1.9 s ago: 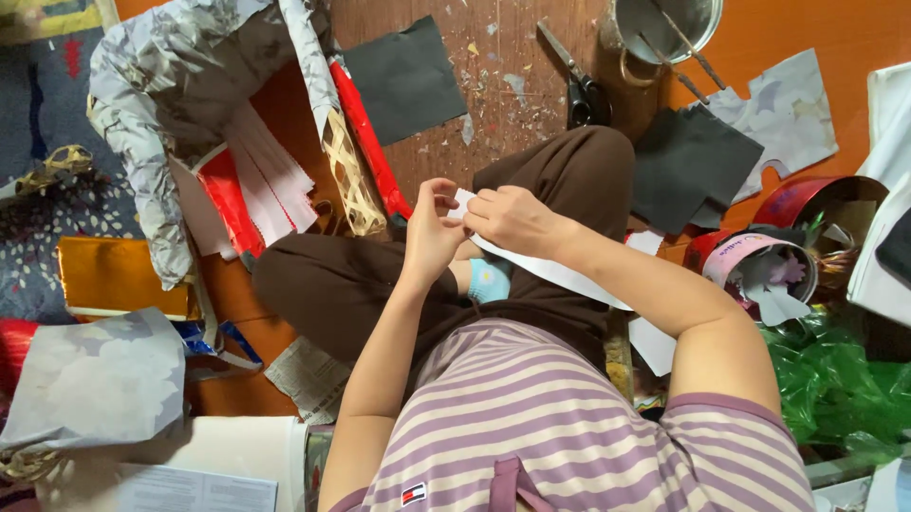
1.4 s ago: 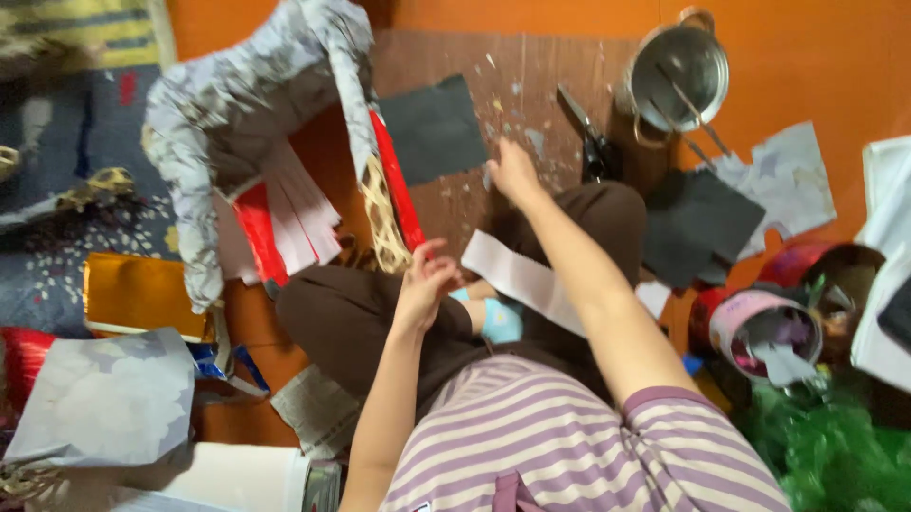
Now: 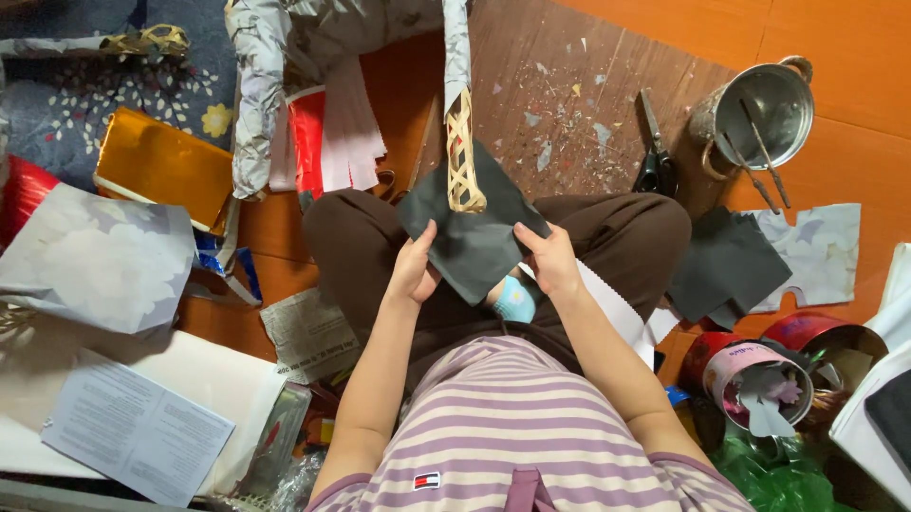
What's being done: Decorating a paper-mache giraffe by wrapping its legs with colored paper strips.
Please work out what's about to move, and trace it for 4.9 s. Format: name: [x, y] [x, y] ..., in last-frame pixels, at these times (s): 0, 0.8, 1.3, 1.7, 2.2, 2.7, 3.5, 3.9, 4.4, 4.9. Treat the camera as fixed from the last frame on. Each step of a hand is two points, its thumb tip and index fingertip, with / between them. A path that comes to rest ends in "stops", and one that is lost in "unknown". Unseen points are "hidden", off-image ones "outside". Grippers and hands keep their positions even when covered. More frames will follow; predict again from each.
paper-mache giraffe with woven bamboo head: [342, 14] [342, 14] [342, 14] [342, 14] [368, 7] [365, 13] [378, 16] [378, 14] [387, 25] [411, 23]
black paper square: [474, 235] [460, 231] [447, 214] [447, 197] [460, 190] [477, 198] [473, 206] [467, 212] [469, 219] [465, 243]
red paper strip with white back: [605, 302] [605, 302] [605, 302] [605, 302] [605, 302] [605, 302] [605, 302] [605, 302] [636, 324] [714, 243]
left hand: [431, 222]/[445, 215] [437, 230]/[457, 227] [420, 217]/[464, 216] [464, 218]/[465, 199] [456, 176]/[435, 158] [478, 174]/[440, 139] [474, 187]/[472, 162] [475, 180]/[477, 176] [486, 202]/[490, 202] [480, 217]/[478, 217]
right hand: [518, 226]/[512, 220] [506, 221]/[500, 202] [478, 264]/[473, 245] [478, 193]/[490, 191] [478, 185]/[485, 171] [515, 169]/[507, 153] [486, 206]/[495, 157] [497, 198]/[495, 174] [540, 237]/[553, 232] [689, 181]/[704, 157]

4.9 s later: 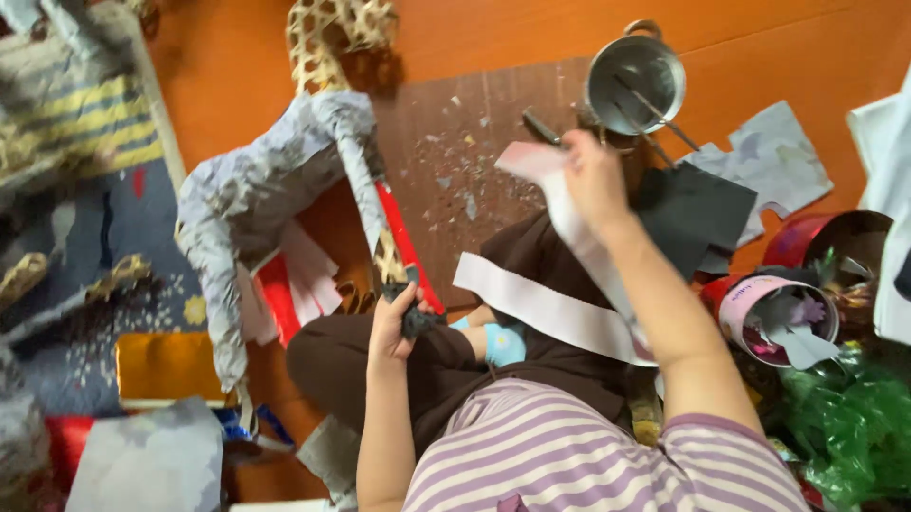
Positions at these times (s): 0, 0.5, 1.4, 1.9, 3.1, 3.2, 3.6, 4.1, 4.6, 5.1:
paper-mache giraffe with woven bamboo head: [270, 171] [270, 164] [248, 188] [260, 207] [248, 186] [243, 177] [283, 181] [270, 195] [286, 171] [283, 176]
black paper square: [413, 313] [426, 302] [422, 324] [420, 338] stops
red paper strip with white back: [576, 228] [603, 144] [414, 291] [399, 294] [431, 282] [428, 276] [456, 276] [413, 296] stops
left hand: [412, 286]/[412, 285] [419, 282]/[418, 274] [349, 296]/[383, 274] [375, 303]/[380, 304] [424, 290]/[409, 274] [425, 286]/[409, 270] [451, 284]/[435, 265] [443, 279]/[404, 269] [418, 291]/[432, 294] [436, 286]/[450, 288]
right hand: [565, 165]/[564, 140] [580, 83]/[587, 73] [406, 313]/[379, 306] [448, 296]/[450, 299] [445, 281]/[436, 280] [452, 277]/[458, 290] [423, 271]/[416, 281] [421, 268]/[420, 272] [421, 235]/[418, 252] [416, 238]/[407, 246]

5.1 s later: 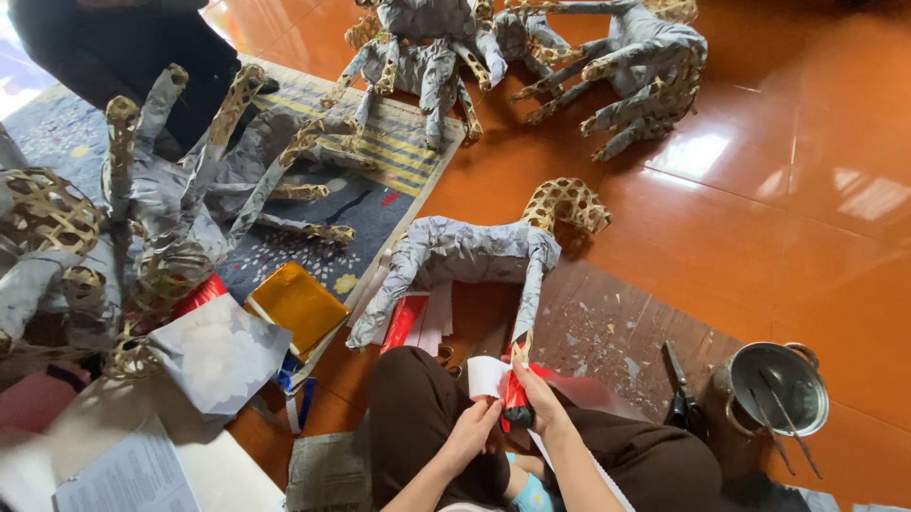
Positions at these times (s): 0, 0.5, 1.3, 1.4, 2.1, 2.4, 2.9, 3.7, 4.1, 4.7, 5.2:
paper-mache giraffe with woven bamboo head: [477, 250] [472, 262] [464, 234] [463, 234] [472, 248] [466, 246] [472, 246] [474, 256] stops
red paper strip with white back: [498, 381] [480, 331] [537, 380] [539, 382] [492, 287] [571, 343] [524, 381] [491, 337] [546, 360] [506, 393] [502, 357]
left hand: [498, 403]/[503, 416] [511, 355]/[501, 360] [502, 377]/[491, 353] [498, 381]/[488, 356] [514, 299]/[505, 268] [541, 368]/[544, 328] [504, 378]/[490, 352] [494, 311]/[470, 270] [527, 373]/[531, 340] [507, 384]/[499, 348] [504, 303]/[491, 264]
right hand: [518, 358]/[503, 358] [490, 403]/[515, 368] [513, 392]/[506, 409] [520, 380]/[511, 380] [485, 366]/[520, 348] [515, 371]/[509, 365] [526, 383]/[511, 395] [501, 356]/[507, 352] [523, 376]/[508, 384] [498, 344]/[497, 350] [508, 339]/[520, 336]

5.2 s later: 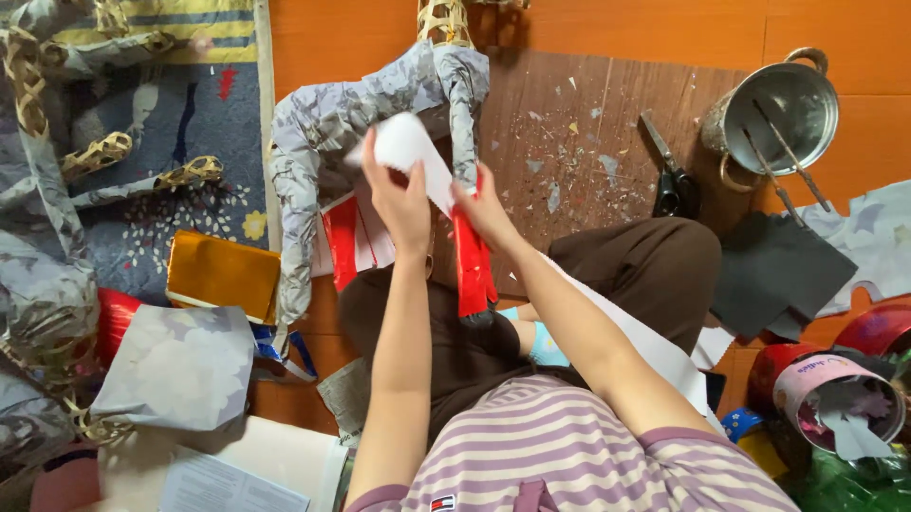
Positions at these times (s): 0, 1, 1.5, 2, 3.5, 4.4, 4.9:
paper-mache giraffe with woven bamboo head: [370, 114] [371, 116] [372, 115] [374, 112] [357, 131] stops
red paper strip with white back: [453, 213] [472, 249] [468, 229] [473, 224] [447, 232] [464, 234] [458, 230]
wooden glue stick applicator: [772, 176] [772, 176] [772, 176] [772, 176] [652, 139] [477, 174] [543, 135]
left hand: [416, 160]/[367, 130] [483, 206]/[454, 167] [447, 160]/[395, 124] [472, 156]/[468, 126] [427, 155]/[431, 130] [443, 173]/[438, 139] [441, 171]/[433, 133]
right hand: [453, 185]/[466, 170] [452, 157]/[455, 174] [454, 144]/[443, 164] [486, 151]/[479, 158] [655, 199]/[643, 190] [524, 188]/[514, 172] [589, 169]/[587, 150]

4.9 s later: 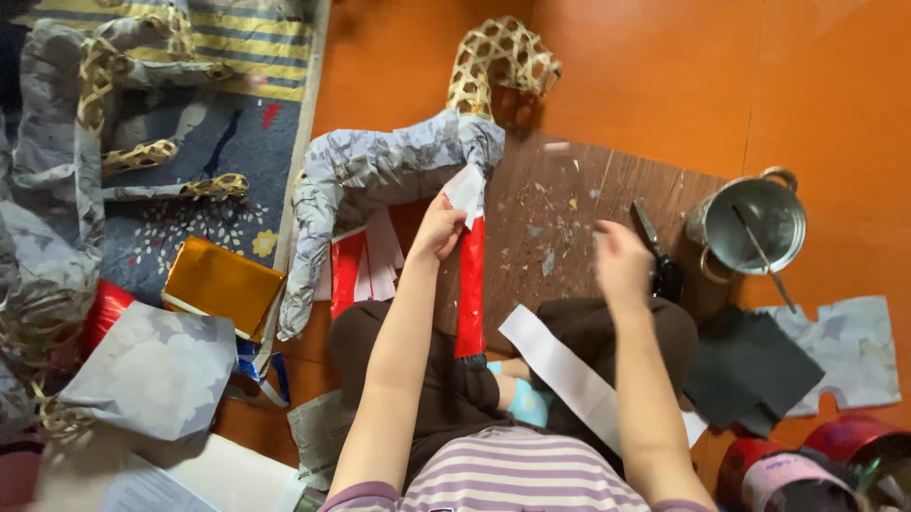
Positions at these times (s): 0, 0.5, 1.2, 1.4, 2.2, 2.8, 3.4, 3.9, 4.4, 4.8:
paper-mache giraffe with woven bamboo head: [396, 164] [382, 169] [367, 174] [377, 163] [398, 176] [389, 157] [491, 123] [518, 105] stops
red paper strip with white back: [470, 273] [470, 272] [468, 258] [471, 253] [481, 280] [477, 257] [571, 209] [577, 193] stops
wooden glue stick applicator: [581, 192] [650, 229] hidden hidden [749, 266] [749, 266] [749, 266] [763, 236] [756, 233] [752, 233]
stack of white and red paper strips: [373, 262] [373, 262] [373, 262] [373, 262] [373, 262] [373, 262] [333, 225] [333, 212] stops
left hand: [469, 214]/[468, 181] [484, 184]/[483, 167] [460, 183]/[454, 175] [483, 194]/[464, 191] [467, 280]/[436, 247] [275, 337]/[297, 314] [357, 261]/[358, 248] [331, 325]/[331, 314] [315, 301]/[312, 304] [326, 272]/[321, 271]
right hand: [605, 236]/[606, 219] [657, 235]/[668, 218] [482, 195]/[483, 197] [495, 193]/[495, 196] [477, 189]/[465, 187] [483, 169]/[460, 189] [595, 247]/[573, 241] [708, 251]/[729, 245] [734, 277]/[733, 255] [730, 288]/[725, 273]

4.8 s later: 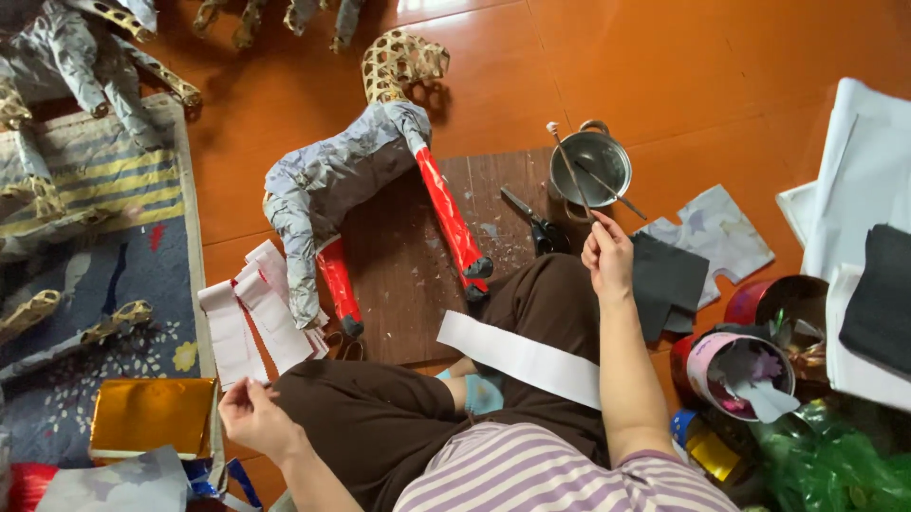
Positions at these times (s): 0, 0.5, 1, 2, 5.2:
paper-mache giraffe with woven bamboo head: [342, 168] [342, 168] [342, 168] [316, 184] [295, 229]
white-backed paper strip: [524, 358] [524, 358] [524, 358] [524, 358] [509, 340]
wooden glue stick applicator: [572, 174] [610, 203] [568, 196] stops
left hand: [250, 379]/[245, 381] [264, 367]/[259, 370] [243, 350]/[256, 330] [275, 328]/[294, 318] [431, 361]/[434, 353]
right hand: [594, 222]/[587, 213] [606, 221]/[622, 211] [628, 320]/[646, 327] [576, 261]/[590, 262] unknown

